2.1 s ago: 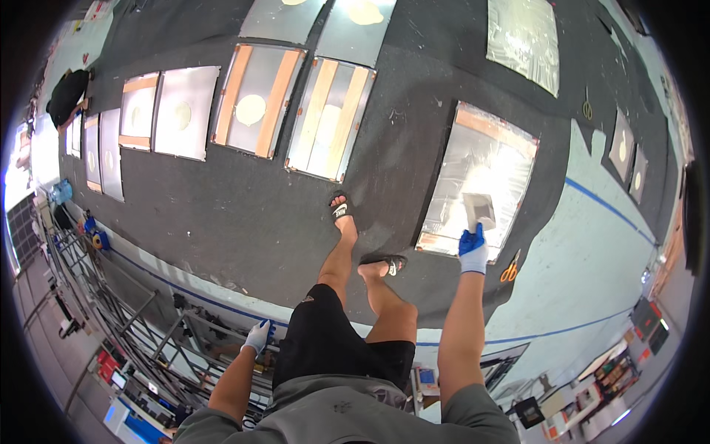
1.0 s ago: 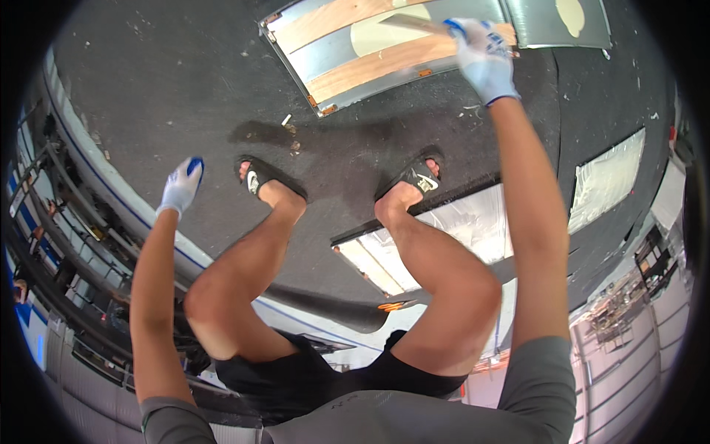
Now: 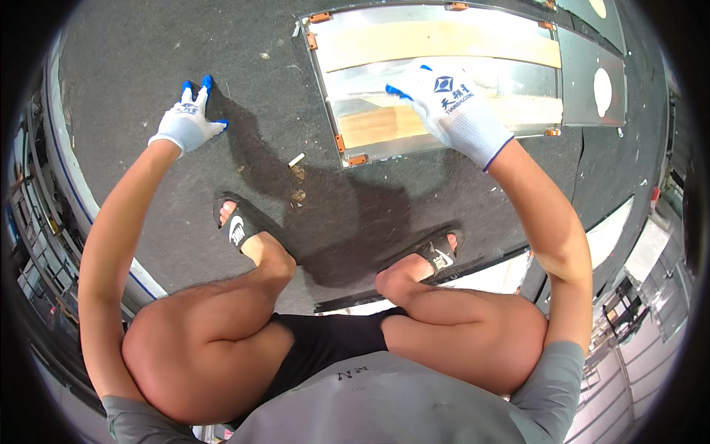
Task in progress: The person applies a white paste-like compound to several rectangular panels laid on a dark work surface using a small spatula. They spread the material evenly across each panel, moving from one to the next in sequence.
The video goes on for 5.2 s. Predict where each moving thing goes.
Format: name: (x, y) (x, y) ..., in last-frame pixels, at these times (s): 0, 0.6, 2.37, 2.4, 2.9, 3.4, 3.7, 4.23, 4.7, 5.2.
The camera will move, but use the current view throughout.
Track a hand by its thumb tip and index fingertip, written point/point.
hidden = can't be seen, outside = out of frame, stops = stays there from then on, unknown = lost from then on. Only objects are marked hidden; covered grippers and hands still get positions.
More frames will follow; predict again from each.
flat rectangular scraper: (372, 97) (348, 108) (532, 80) (530, 85) (521, 81) (511, 101) (532, 81) (524, 89) (497, 80) (364, 92)
left hand: (217, 126)/(206, 76) (213, 125)/(206, 74) (201, 128)/(196, 84) (203, 127)/(196, 85) unknown
right hand: (417, 98)/(397, 85) (408, 118)/(389, 96) (562, 96)/(556, 84) (562, 98)/(555, 84) (557, 95)/(547, 80) (545, 113)/(536, 100) (563, 96)/(556, 81) (556, 102)/(548, 89) (530, 103)/(521, 85) (413, 113)/(394, 92)

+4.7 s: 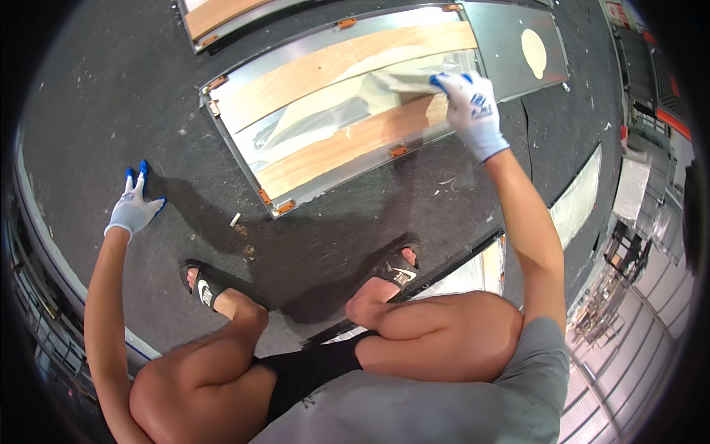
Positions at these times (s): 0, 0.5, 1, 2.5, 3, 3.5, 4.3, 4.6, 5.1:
flat rectangular scraper: (408, 82) (274, 141) (270, 126) (307, 140) (428, 107) (491, 86) (496, 81) (467, 83) (456, 83)
right hand: (450, 93)/(434, 78) (325, 147)/(301, 133) (314, 127)/(302, 117) (331, 169)/(332, 165) (445, 119)/(447, 119) (505, 98)/(508, 97) (501, 101)/(503, 97) (470, 106)/(473, 101) (460, 110)/(463, 109)

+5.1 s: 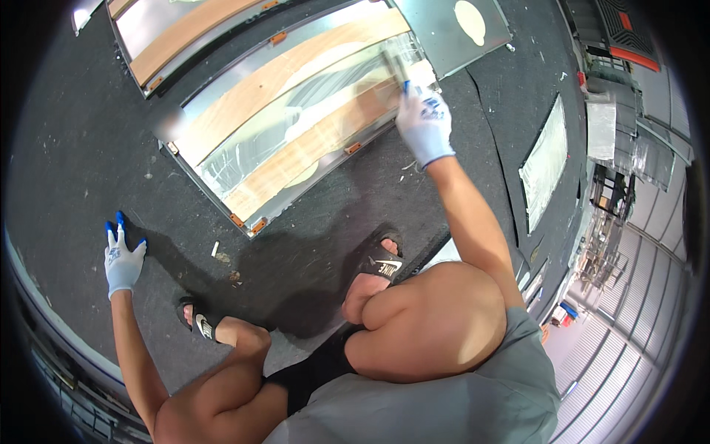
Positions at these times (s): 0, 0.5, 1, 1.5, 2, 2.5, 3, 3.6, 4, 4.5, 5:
flat rectangular scraper: (395, 69) (264, 154) (238, 120) (377, 40) (290, 66) (204, 127) (216, 137) (385, 33) (417, 23) (412, 13) (401, 19)
left hand: (137, 246)/(117, 213) (139, 242)/(116, 210) (148, 236)/(119, 202) (144, 240)/(118, 203) (145, 240)/(118, 204) (148, 234)/(120, 201) (147, 236)/(120, 200) (144, 238)/(117, 204) (141, 242)/(116, 206) unknown
right hand: (405, 94)/(408, 92) (289, 182)/(290, 168) (255, 128)/(267, 127) (401, 55)/(403, 47) (304, 96)/(311, 92) (224, 153)/(238, 151) (231, 143)/(248, 147) (399, 39)/(404, 46) (430, 29)/(436, 35) (421, 26)/(425, 26) (405, 32)/(410, 34)

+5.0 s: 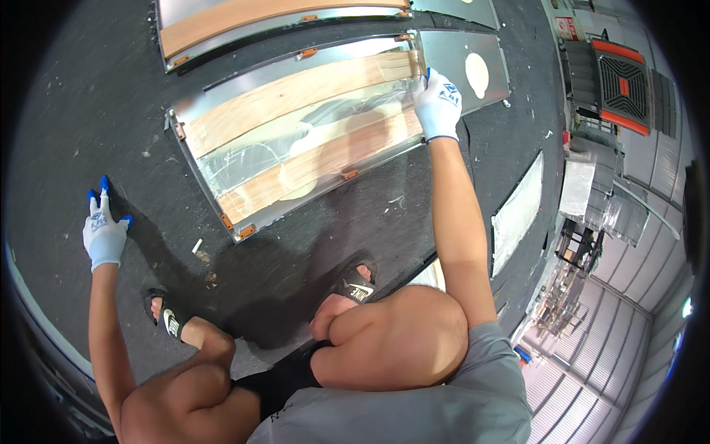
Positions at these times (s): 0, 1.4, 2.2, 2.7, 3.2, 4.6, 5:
flat rectangular scraper: (419, 62) (256, 117) (343, 101) (297, 133) (293, 182) (280, 212) (277, 207)
left hand: (119, 224)/(102, 177) (127, 215)/(107, 172) (120, 213)/(102, 171) (120, 213)/(104, 171) (120, 209)/(103, 172) stops
right hand: (420, 75)/(424, 77) (262, 128)/(271, 143) (381, 94)/(375, 87) (326, 118)/(321, 106) (333, 166)/(318, 157) (323, 203)/(305, 197) (321, 197)/(304, 189)

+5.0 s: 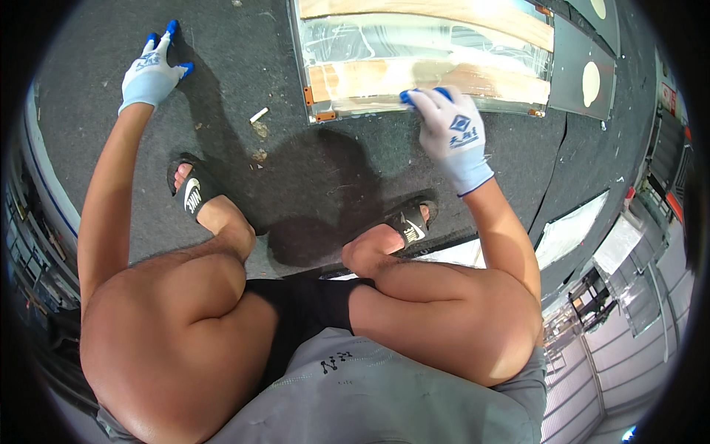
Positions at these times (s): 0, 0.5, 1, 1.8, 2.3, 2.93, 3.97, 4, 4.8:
flat rectangular scraper: (372, 104) (430, 105) (477, 104) (510, 105) (506, 103) (429, 62) outside outside (423, 39)
left hand: (179, 62)/(173, 22) (176, 63)/(170, 21) (170, 66)/(167, 24) (170, 66)/(156, 23) (161, 69)/(158, 27) (179, 66)/(171, 23) unknown
right hand: (424, 114)/(410, 97) (483, 118)/(468, 99) (521, 121)/(512, 106) (542, 117)/(537, 105) (536, 115)/(532, 104) (476, 65)/(469, 51) outside outside (468, 59)/(455, 39)

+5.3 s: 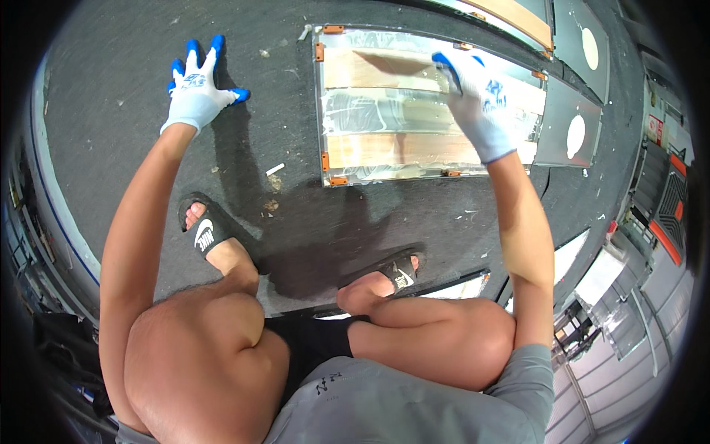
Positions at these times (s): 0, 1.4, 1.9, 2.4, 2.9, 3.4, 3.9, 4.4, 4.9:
flat rectangular scraper: (402, 67) (462, 66) (450, 52) (482, 94) (500, 69) (494, 78) (507, 70) (496, 75) (510, 102)
right hand: (450, 73)/(439, 58) (502, 72)/(493, 59) (482, 98)/(474, 84) (499, 115)/(497, 115) (534, 84)/(530, 72) (531, 91)/(526, 77) (544, 92)/(539, 77) (531, 93)/(527, 77) (525, 116)/(522, 121)

